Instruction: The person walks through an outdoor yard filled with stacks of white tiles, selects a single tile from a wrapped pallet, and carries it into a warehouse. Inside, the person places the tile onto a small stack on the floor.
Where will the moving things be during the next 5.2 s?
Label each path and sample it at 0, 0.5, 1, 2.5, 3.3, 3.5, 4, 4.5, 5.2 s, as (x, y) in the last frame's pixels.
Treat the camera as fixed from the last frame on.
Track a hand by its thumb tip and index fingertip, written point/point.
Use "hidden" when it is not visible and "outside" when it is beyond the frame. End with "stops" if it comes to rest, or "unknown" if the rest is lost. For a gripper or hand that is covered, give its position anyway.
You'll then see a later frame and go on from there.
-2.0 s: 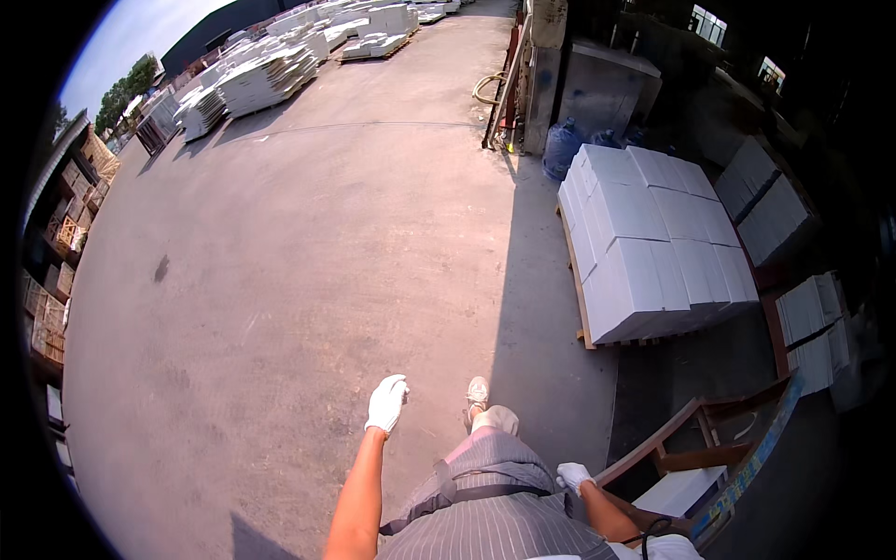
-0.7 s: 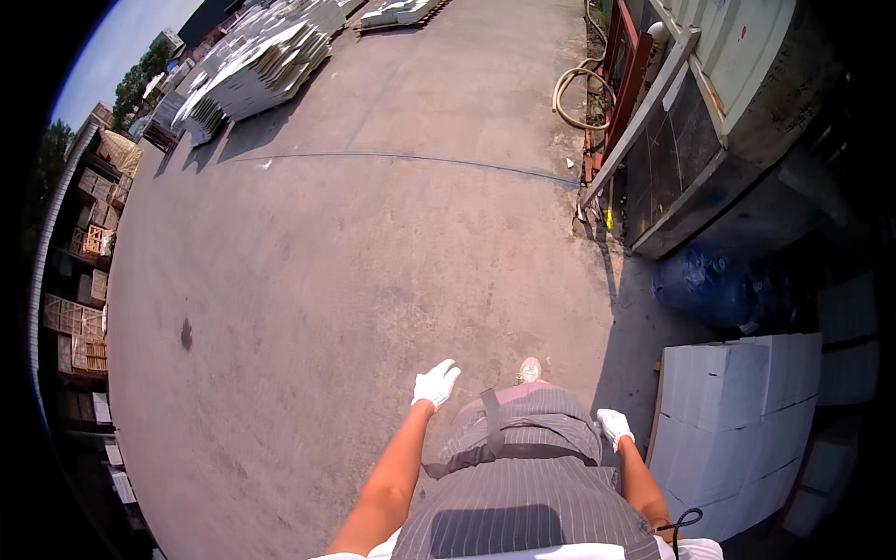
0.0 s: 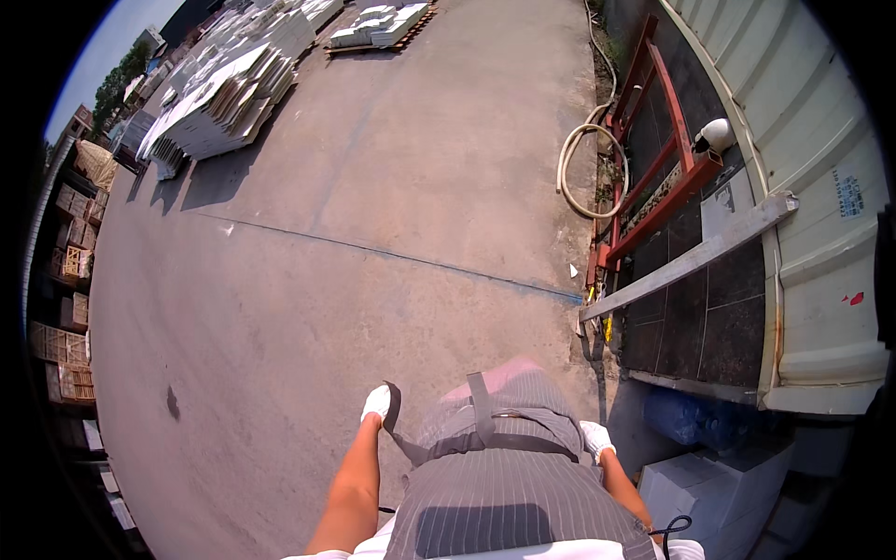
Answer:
left hand: (397, 388)/(400, 391) (422, 219)/(423, 223) (418, 125)/(418, 133) outside outside outside outside outside outside
right hand: (581, 425)/(576, 425) (581, 210)/(578, 212) (558, 150)/(555, 158) (544, 1)/(544, 3) outside outside outside outside outside

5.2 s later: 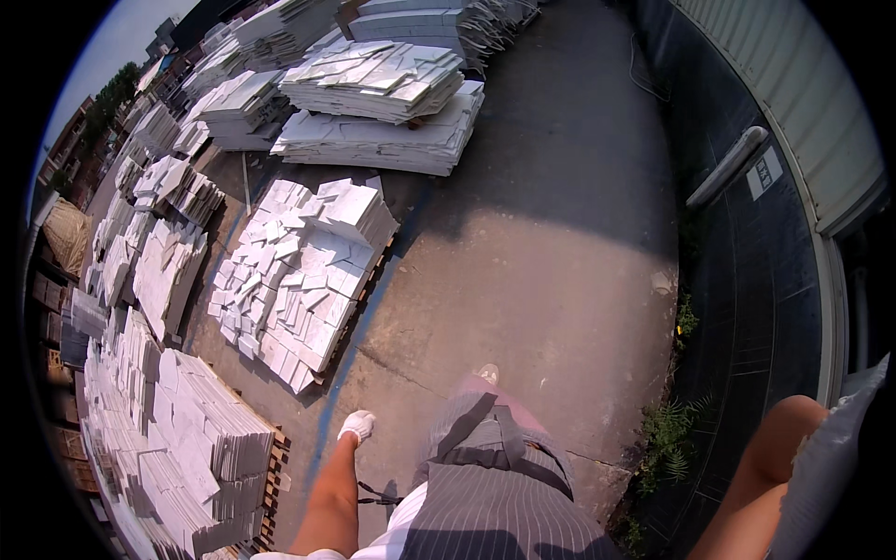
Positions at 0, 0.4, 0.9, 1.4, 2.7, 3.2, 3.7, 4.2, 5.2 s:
left hand: (369, 424)/(372, 425) (480, 220)/(477, 222) (472, 206)/(470, 212) (546, 79)/(542, 83) (562, 18)/(560, 21) (538, 33)/(536, 37) (547, 2)/(545, 5) (547, 11)/(546, 15) outside

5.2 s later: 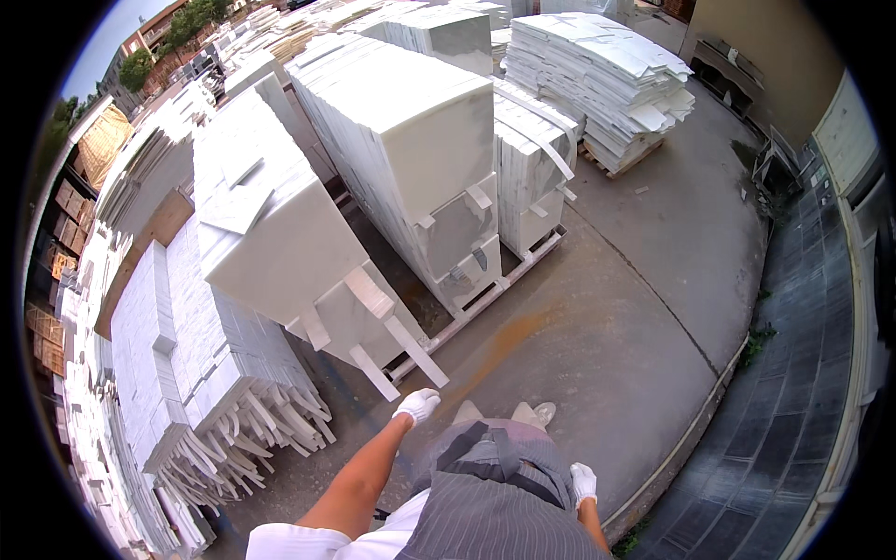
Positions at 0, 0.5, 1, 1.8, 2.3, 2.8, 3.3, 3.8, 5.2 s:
left hand: (437, 401)/(437, 397) (447, 407)/(444, 408) (518, 335)/(512, 336) (599, 205)/(594, 208) (617, 213)/(613, 215) (663, 181)/(657, 185) (672, 136)/(667, 140) (685, 141)/(680, 144) (699, 116)/(696, 119)
right hand: (574, 468)/(576, 464) (613, 405)/(613, 403) (645, 355)/(642, 355) (669, 302)/(666, 304) (692, 274)/(690, 276) (722, 208)/(720, 210) (730, 200)/(728, 204) (748, 155)/(750, 158) (745, 132)/(743, 135)

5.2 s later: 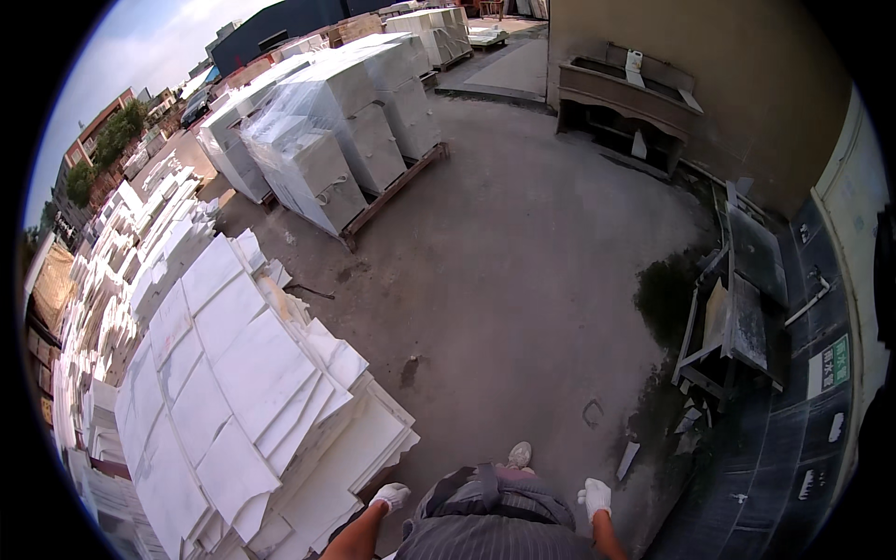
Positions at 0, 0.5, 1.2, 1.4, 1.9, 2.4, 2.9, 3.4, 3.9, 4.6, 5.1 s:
left hand: (407, 490)/(407, 488) (449, 406)/(447, 406) (447, 267)/(445, 273) (455, 251)/(451, 258) (462, 199)/(459, 206) (445, 142)/(442, 147) (449, 147)/(446, 153) (454, 126)/(452, 133) (443, 109)/(440, 113) (444, 108)/(444, 113) (449, 98)/(448, 102)
right hand: (587, 480)/(582, 480) (540, 327)/(537, 327) (580, 301)/(578, 309) (577, 245)/(576, 248) (522, 149)/(521, 152) (545, 156)/(544, 156) (522, 118)/(524, 122) (505, 108)/(506, 111) (504, 99)/(506, 101) (482, 86)/(482, 89) (472, 84)/(472, 87)

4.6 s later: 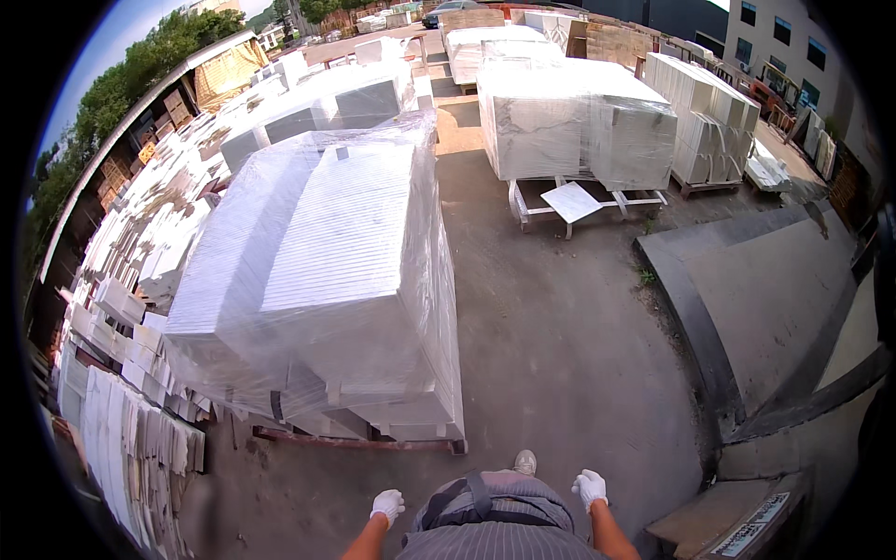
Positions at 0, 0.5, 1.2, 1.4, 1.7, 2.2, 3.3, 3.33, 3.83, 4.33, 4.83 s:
left hand: (400, 492)/(401, 491) (433, 487)/(433, 484) (430, 490)/(432, 486) (433, 489)/(433, 485) (435, 488)/(435, 485) (444, 492)/(444, 489) outside/(430, 556) outside/(425, 559) outside outside outside
right hand: (579, 476)/(581, 470) (584, 440)/(583, 435) (584, 445)/(584, 440) (582, 451)/(582, 447) (586, 454)/(586, 449) (590, 451)/(589, 446) (556, 470)/(556, 462) (553, 475)/(553, 468) (484, 466)/(483, 472) (399, 387)/(415, 391) (403, 379)/(406, 382)

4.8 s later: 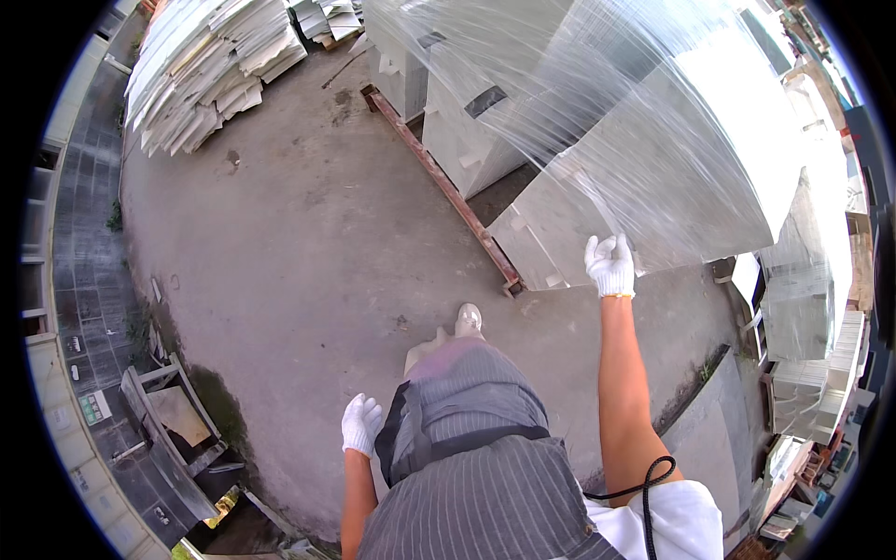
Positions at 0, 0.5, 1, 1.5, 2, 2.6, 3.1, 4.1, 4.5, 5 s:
clear plastic stretch wrap: (602, 119) (602, 119) (602, 119) (602, 119) (602, 119) (602, 119) (604, 106) (641, 105) (700, 152) (700, 152)
left hand: (357, 400)/(362, 395) (350, 399)/(355, 394) (354, 400)/(358, 395) (354, 395)/(358, 391) (347, 371)/(351, 367) (354, 345)/(357, 342) (354, 344)/(357, 342) (354, 333)/(355, 331) (365, 318)/(364, 325) (413, 342)/(410, 352)
right hand: (621, 235)/(620, 239) (619, 231)/(597, 240) (616, 234)/(613, 233) (654, 234)/(650, 234) (706, 238)/(702, 241) (665, 242)/(674, 214) (723, 233)/(728, 234) (682, 268)/(687, 266) (624, 327)/(626, 323) (529, 469)/(527, 467)

